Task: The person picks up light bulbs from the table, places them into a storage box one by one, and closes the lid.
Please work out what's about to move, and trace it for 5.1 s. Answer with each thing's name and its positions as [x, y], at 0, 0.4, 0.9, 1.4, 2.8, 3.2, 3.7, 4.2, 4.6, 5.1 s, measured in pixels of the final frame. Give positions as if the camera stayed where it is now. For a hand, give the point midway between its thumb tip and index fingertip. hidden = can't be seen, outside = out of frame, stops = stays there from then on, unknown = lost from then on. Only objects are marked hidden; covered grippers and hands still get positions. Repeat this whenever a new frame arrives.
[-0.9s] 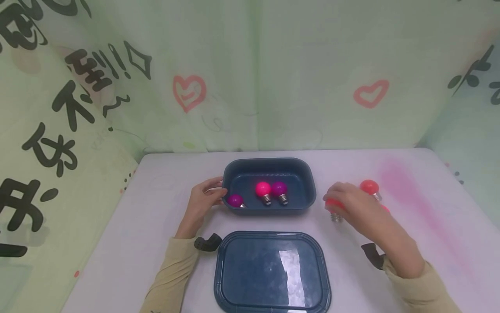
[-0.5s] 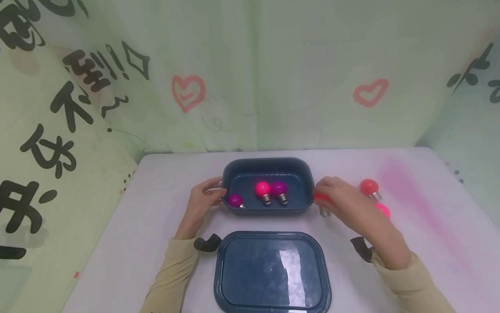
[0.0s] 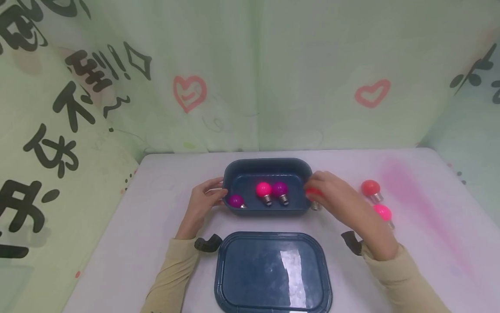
red light bulb: [313, 196] [307, 190] [300, 188] [295, 189] [296, 192] [300, 195] stops
right hand: [312, 197] [307, 190] [299, 187] [295, 188] [295, 190] [307, 193] [327, 197] [348, 204] [360, 208] [370, 213]

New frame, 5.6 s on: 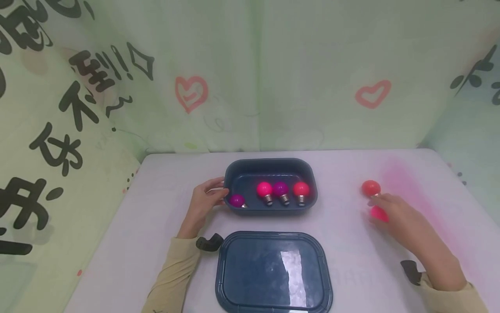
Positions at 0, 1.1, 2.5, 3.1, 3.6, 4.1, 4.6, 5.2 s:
pink light bulb: [380, 214] [369, 206] [323, 187] [308, 185] [299, 185] [293, 186] [290, 185] [286, 186]
right hand: [375, 210] [368, 205] [324, 190] [311, 186] [302, 185] [295, 184] [292, 183] [288, 185]

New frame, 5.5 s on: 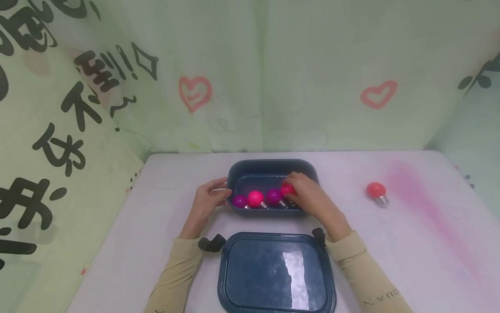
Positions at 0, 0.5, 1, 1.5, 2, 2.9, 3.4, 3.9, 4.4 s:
red light bulb: [377, 192] [377, 192] [377, 192] [377, 192] [377, 192] [377, 192] [376, 194] [374, 193] [366, 191]
right hand: [290, 190] [294, 188] [309, 186] [326, 186] [341, 189] [368, 187] [375, 189] [375, 193] [367, 189]

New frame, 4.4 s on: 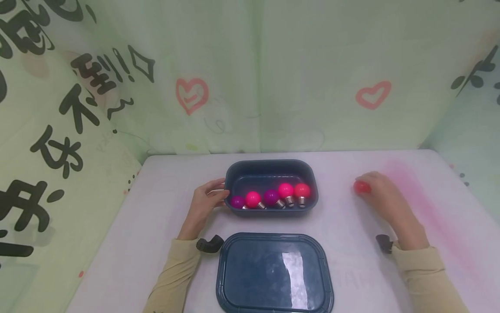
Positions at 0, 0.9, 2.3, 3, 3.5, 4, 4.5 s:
red light bulb: [362, 187] [332, 178] [298, 173] [291, 172] stops
right hand: [363, 186] [334, 180] [303, 174] [296, 174] stops

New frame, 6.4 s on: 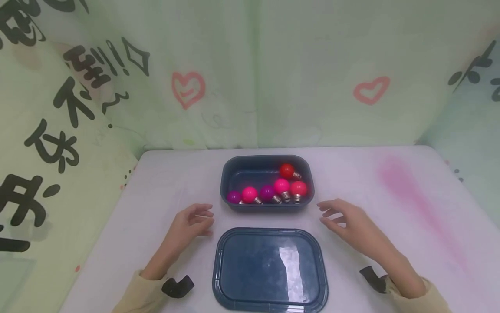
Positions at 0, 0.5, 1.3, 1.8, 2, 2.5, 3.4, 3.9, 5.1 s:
blue box lid: [270, 270] [270, 270] [269, 269] [269, 268] [270, 267] [271, 266] [272, 255] [274, 251] [274, 243]
left hand: [221, 212] [222, 228] [226, 243] [226, 244] [226, 243] [227, 241] [226, 232] [226, 229] [225, 226]
right hand: [325, 213] [323, 235] [321, 249] [320, 250] [321, 250] [319, 248] [326, 235] [326, 232] [328, 230]

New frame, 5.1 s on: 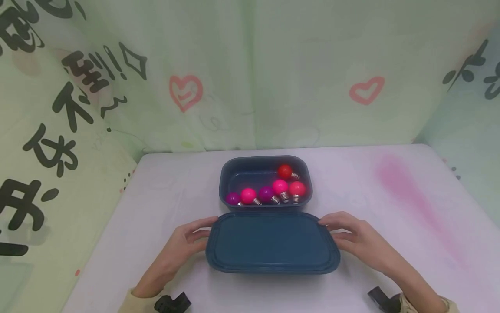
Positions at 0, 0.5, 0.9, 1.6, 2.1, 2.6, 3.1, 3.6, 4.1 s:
blue box lid: [273, 243] [272, 236] [272, 230] [273, 214] [274, 213] [274, 216] [274, 219] [271, 213] [270, 205]
left hand: [224, 227] [224, 225] [223, 222] [224, 223] [228, 220] [228, 218] [228, 216] [227, 212] [227, 204]
right hand: [327, 229] [328, 230] [330, 228] [330, 226] [328, 221] [330, 215] [330, 212] [325, 206] [322, 198]

